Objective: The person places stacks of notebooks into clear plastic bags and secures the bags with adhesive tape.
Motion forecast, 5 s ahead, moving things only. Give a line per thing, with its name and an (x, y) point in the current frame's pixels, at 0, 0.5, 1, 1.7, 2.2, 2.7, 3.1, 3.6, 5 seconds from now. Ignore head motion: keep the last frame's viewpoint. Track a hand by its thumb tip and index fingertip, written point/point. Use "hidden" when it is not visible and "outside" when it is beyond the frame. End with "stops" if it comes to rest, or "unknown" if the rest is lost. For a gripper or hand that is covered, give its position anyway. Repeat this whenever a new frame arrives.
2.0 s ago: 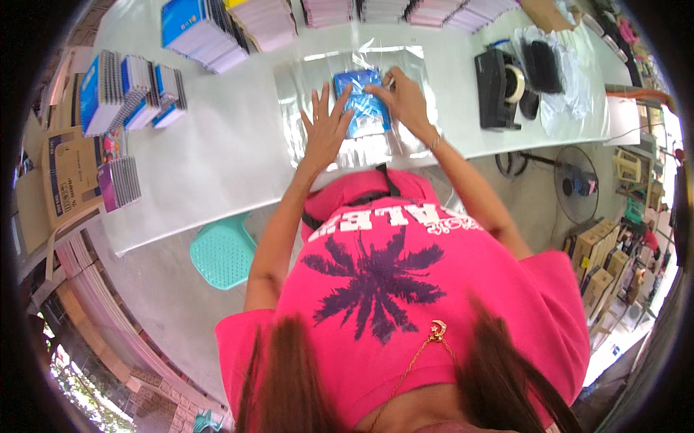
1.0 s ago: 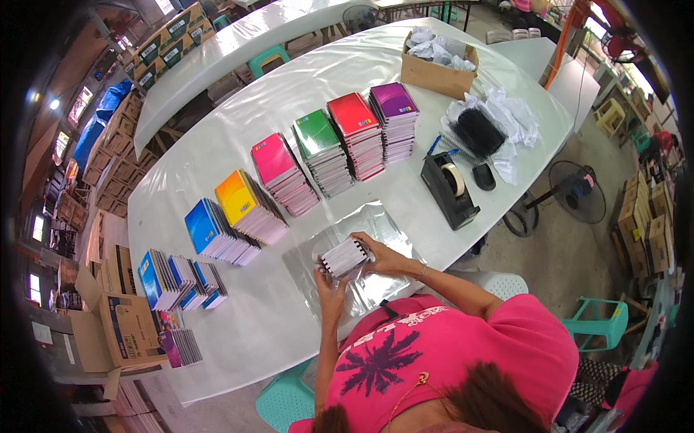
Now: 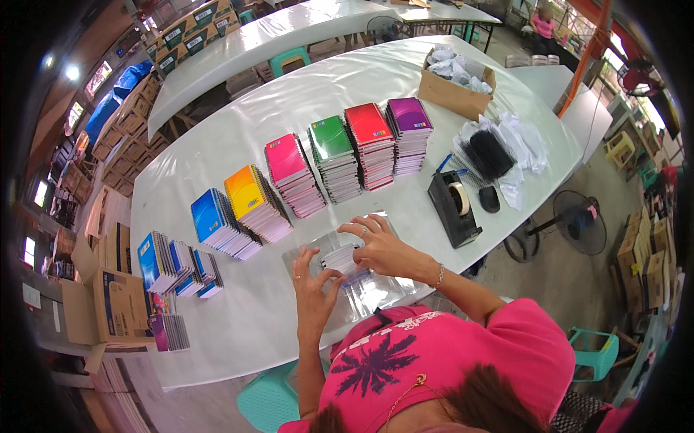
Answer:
left hand: (345, 283)/(335, 271) (357, 282)/(314, 268) (348, 281)/(318, 267) (346, 283)/(336, 265) (343, 281)/(343, 269) (340, 272)/(338, 266) (336, 259)/(326, 245) (338, 262)/(338, 256) (344, 278)/(347, 276)
right hand: (363, 266)/(357, 258) (371, 283)/(371, 248) (365, 273)/(366, 245) (364, 276)/(354, 258) (363, 271)/(357, 261) (356, 261)/(356, 255) (354, 258)/(345, 245) (355, 263)/(346, 251) (476, 220)/(475, 224)

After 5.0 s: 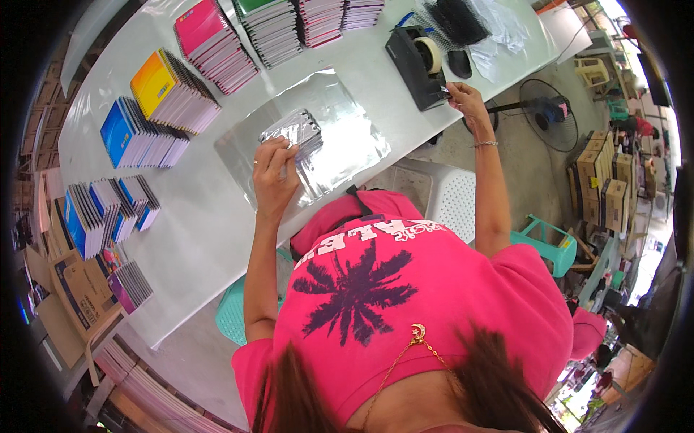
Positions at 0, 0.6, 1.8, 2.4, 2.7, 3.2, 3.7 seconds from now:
stack of spiral notebooks in clear plastic wrap: (294, 136) (291, 137) (300, 139) (302, 124) (312, 119) (299, 141) (306, 142)
piece of clear adhesive tape: (445, 90) (449, 121) (303, 149) hidden hidden hidden hidden
left hand: (290, 155)/(293, 151) (289, 157)/(296, 150) (299, 162)/(297, 127) (299, 132)/(267, 91) (301, 161)/(276, 132) (296, 163)/(293, 150) (280, 126)/(275, 106)
right hand: (445, 83)/(443, 88) (450, 120)/(450, 125) (305, 144)/(314, 151) (301, 153)/(286, 151) (318, 145)/(315, 107) (331, 130)/(323, 109) (306, 108)/(299, 94)

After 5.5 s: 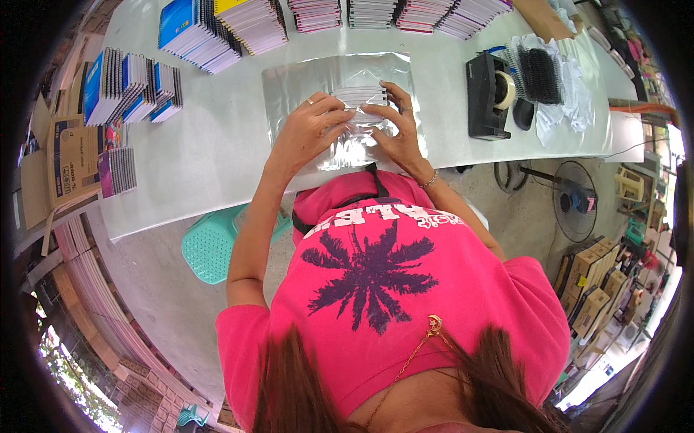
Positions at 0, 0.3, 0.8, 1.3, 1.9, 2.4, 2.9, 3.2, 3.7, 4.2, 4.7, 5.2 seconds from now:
piece of clear adhesive tape: hidden hidden hidden hidden hidden hidden hidden (503, 129) (497, 152) (375, 122) (357, 119) (361, 120)
left hand: (343, 127)/(352, 114) (347, 116)/(349, 108) (351, 97)/(342, 77) (352, 97)/(353, 86) (349, 110)/(353, 96) (353, 124)/(361, 112) (352, 122)/(357, 116) (348, 120)/(352, 119) (345, 122)/(352, 120) (353, 124)/(358, 123) (352, 123)/(359, 123) (350, 128)/(370, 101)
right hand: (366, 131)/(363, 108) (365, 116)/(365, 108) (366, 101)/(371, 69) (366, 100)/(361, 85) (364, 123)/(362, 96) (366, 124)/(364, 107) (509, 126)/(503, 127) (506, 124)/(502, 127) (498, 154)/(495, 160) (386, 123)/(382, 131) (365, 117)/(368, 128) (365, 116)/(368, 128)

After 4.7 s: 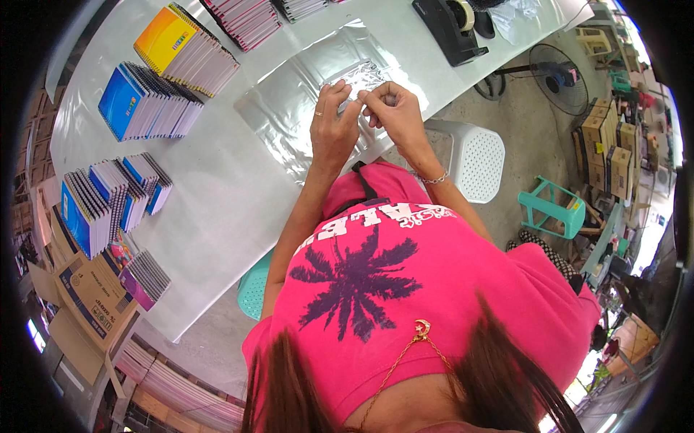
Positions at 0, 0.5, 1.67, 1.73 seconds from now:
left hand: (350, 106)/(358, 103) (353, 111)/(359, 77) (367, 103)/(325, 83) (364, 103)/(321, 82)
right hand: (362, 94)/(368, 103) (360, 93)/(367, 103) (373, 47)/(352, 69) (378, 45)/(356, 70)

